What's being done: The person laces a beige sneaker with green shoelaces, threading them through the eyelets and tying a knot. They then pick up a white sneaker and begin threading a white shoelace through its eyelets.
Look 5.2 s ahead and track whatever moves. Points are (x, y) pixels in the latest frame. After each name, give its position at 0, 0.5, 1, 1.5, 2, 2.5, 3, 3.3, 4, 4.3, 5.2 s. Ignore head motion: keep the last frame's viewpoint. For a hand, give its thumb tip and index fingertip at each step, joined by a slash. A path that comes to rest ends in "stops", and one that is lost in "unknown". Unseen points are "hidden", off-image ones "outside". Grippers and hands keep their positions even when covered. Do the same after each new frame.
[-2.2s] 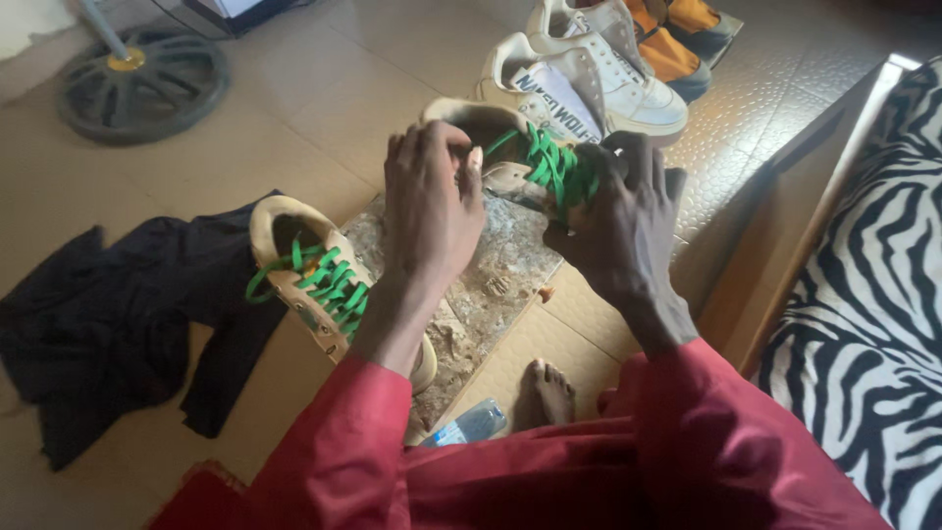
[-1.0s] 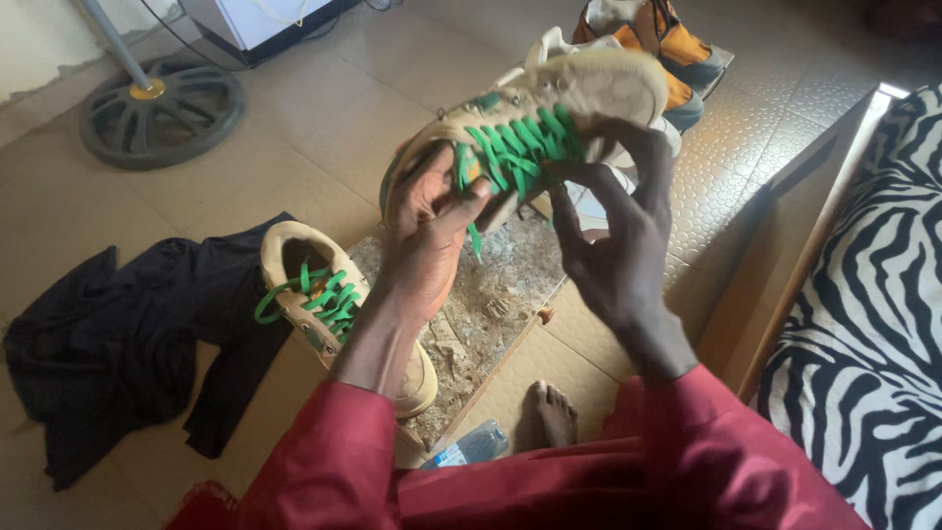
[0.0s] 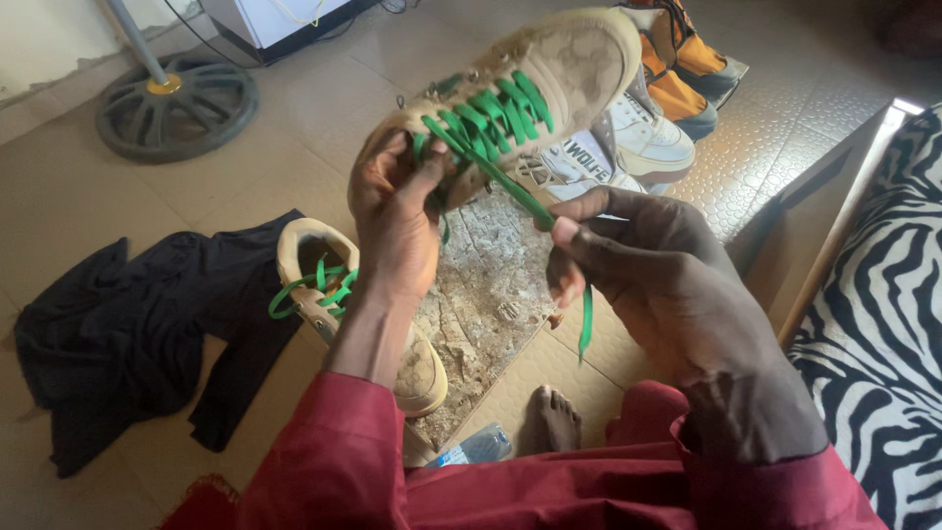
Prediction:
beige sneaker with green laces: (500, 110) (525, 127) (542, 140) (532, 174) (525, 187) (515, 188) (515, 207) (522, 205) (519, 206) (520, 203) (519, 214)
green shoelace: (495, 132) (515, 139) (530, 149) (522, 181) (514, 193) (512, 190) (516, 214) (521, 212) (519, 211) (518, 208) (518, 222)
left hand: (440, 154)/(435, 130) (479, 184)/(477, 135) (511, 196)/(499, 146) (498, 223)/(494, 191) (501, 236)/(491, 208) (518, 225)/(491, 189) (509, 246)/(474, 233) (507, 248)/(489, 236) (497, 259)/(492, 244) (482, 248)/(476, 236) (442, 234)/(449, 227)
right hand: (569, 244)/(556, 239) (608, 281)/(597, 274) (562, 213)/(578, 205) (539, 235)/(551, 217) (533, 236)/(543, 222) (541, 223)/(551, 190) (531, 260)/(550, 243) (528, 257)/(548, 239) (518, 247)/(535, 236) (504, 240)/(538, 229) (516, 249)/(527, 220)

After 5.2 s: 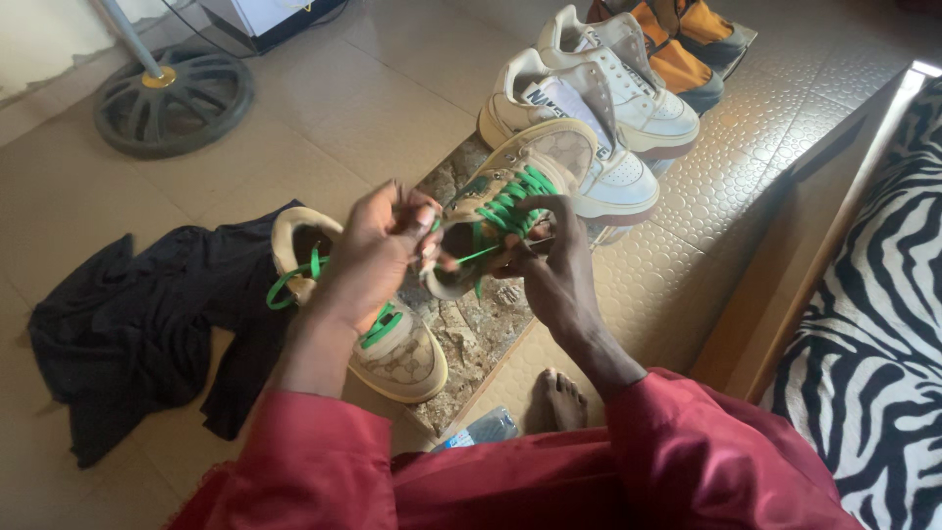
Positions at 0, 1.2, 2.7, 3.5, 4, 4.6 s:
beige sneaker with green laces: (512, 199) (514, 199) (542, 165) (523, 172) (543, 165) (558, 169)
green shoelace: (511, 208) (506, 206) (526, 190) (505, 192) (524, 186) (541, 181)
left hand: (433, 222)/(440, 215) (491, 216)/(467, 225) (520, 182)/(480, 129) (528, 209)/(461, 123) (521, 201)/(484, 120) (498, 170)/(497, 119)
right hand: (510, 236)/(521, 204) (523, 221)/(539, 217) (615, 156)/(651, 115) (592, 172)/(620, 131) (605, 181)/(624, 130) (639, 148)/(628, 124)

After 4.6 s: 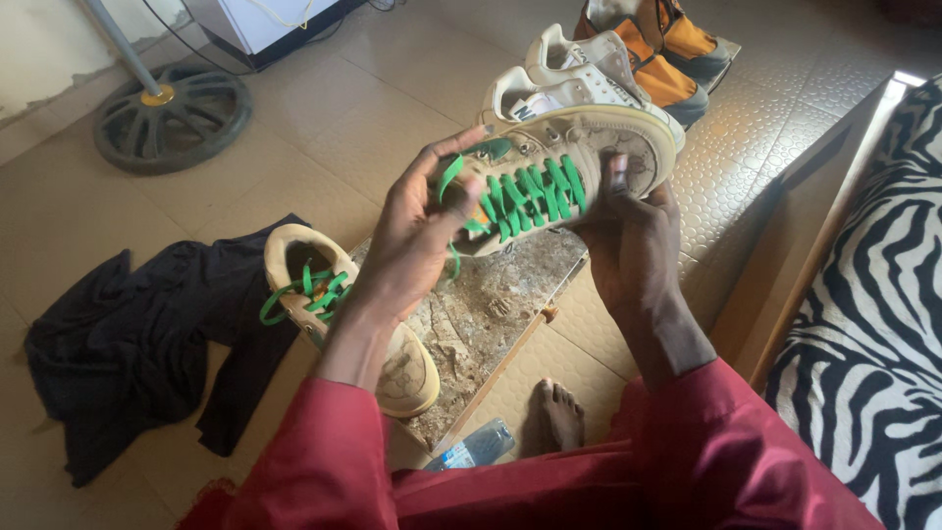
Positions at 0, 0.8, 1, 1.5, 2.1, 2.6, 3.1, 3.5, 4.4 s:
beige sneaker with green laces: (542, 184) (544, 187) (546, 193) (562, 185) (531, 189) (531, 172) (449, 253) (433, 287) (494, 184)
beige sneaker with green laces: (327, 306) (327, 306) (327, 306) (327, 306) (327, 306) (327, 306) (327, 306) (343, 337) (368, 319)
green shoelace: (525, 196) (523, 198) (529, 201) (545, 196) (524, 199) (516, 183) (445, 241) (486, 182) (486, 182)
left hand: (483, 187)/(482, 137) (468, 200)/(459, 163) (474, 212)/(467, 160) (483, 219)/(466, 177) (490, 190)/(455, 149) (468, 166)/(435, 122) (430, 208)/(417, 169) (309, 227)/(231, 213) (381, 261)/(310, 211)
right hand: (620, 162)/(609, 139) (624, 167)/(610, 153) (630, 174)/(621, 170) (644, 169)/(621, 167) (613, 180)/(609, 162) (603, 173)/(627, 138) (519, 288)/(538, 273) (484, 307)/(494, 243) (491, 282)/(488, 243)

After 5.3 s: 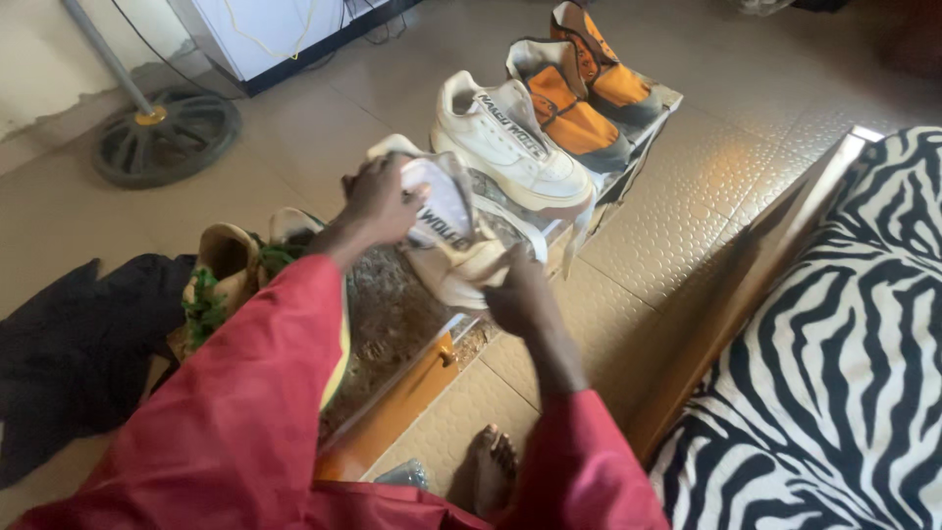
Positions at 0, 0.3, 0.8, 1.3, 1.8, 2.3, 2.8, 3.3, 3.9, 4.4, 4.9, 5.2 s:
white Naked Wolfe sneaker: (442, 228) (410, 237) (428, 243) (454, 238) (453, 261) (453, 261) (453, 261) (453, 261) (453, 261) (456, 248) (454, 249) (447, 248)
white shoelace: (530, 233) (530, 233) (496, 197) (542, 229) (535, 211) (562, 207) (539, 237) (505, 260) (507, 264) (528, 287) (522, 284) (516, 283)
left hand: (427, 196)/(412, 165) (394, 202)/(377, 167) (449, 247)/(395, 177) (485, 257)/(443, 173) (559, 262)/(547, 244) (454, 220)/(463, 207) (438, 218)/(438, 193) (468, 217)/(470, 201) (487, 233)/(480, 220) (487, 269)/(482, 252) (487, 271)/(483, 254) (486, 264)/(480, 242)
right hand: (485, 291)/(509, 261) (461, 290)/(471, 277) (525, 218)/(523, 191) (557, 211)/(559, 209) (619, 151)/(623, 102) (701, 166)/(721, 118) (613, 240)/(611, 219) (523, 257)/(521, 243) (509, 247)/(518, 242) (519, 259)/(522, 253) stops

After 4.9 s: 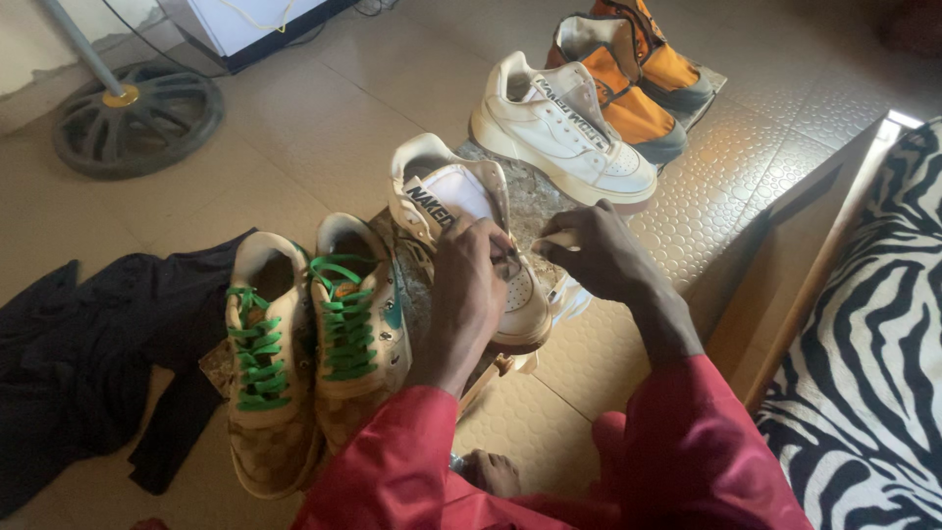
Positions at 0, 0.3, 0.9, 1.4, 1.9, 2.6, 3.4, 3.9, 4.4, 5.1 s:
white shoelace: (556, 287) (552, 282) (551, 265) (548, 268) (552, 290) (535, 263) (555, 334) (551, 334) (508, 246) (440, 261)
left hand: (506, 263)/(503, 246) (506, 255)/(500, 233) (526, 255)/(508, 229) (511, 248)/(504, 222) (487, 248)/(509, 196) (497, 248)/(508, 222) (502, 241)/(519, 198) (503, 243)/(491, 236) (490, 264)/(470, 260) (337, 301)/(323, 297)
right hand: (540, 248)/(544, 241) (536, 244)/(549, 242) (531, 248)/(535, 243) (527, 250)/(535, 255) (525, 243)/(529, 251) (516, 268)/(518, 262) (524, 255)/(531, 251) (527, 249)/(534, 252) stops

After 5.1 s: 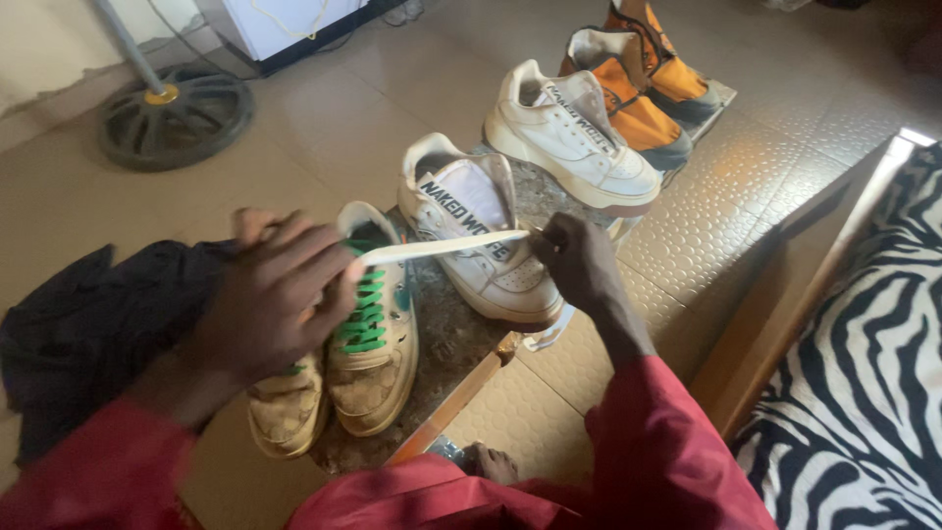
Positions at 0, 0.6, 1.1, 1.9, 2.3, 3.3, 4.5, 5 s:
white shoelace: (449, 246) (567, 284) (605, 302) (616, 203) (615, 198) (585, 148) (557, 212) (570, 174)
left hand: (354, 277)/(342, 273) (515, 238)/(495, 214) (500, 242)/(496, 220) (488, 235)/(489, 226) (492, 231)/(487, 228) (486, 244)/(487, 229) (471, 260)/(467, 243) (465, 271)/(440, 258)
right hand: (532, 241)/(545, 248) (577, 276)/(595, 236) (695, 203)/(714, 193) (592, 270)/(627, 268) (665, 219)/(654, 216) (632, 151)/(628, 146) (553, 246)/(542, 233) (506, 264)/(504, 255)

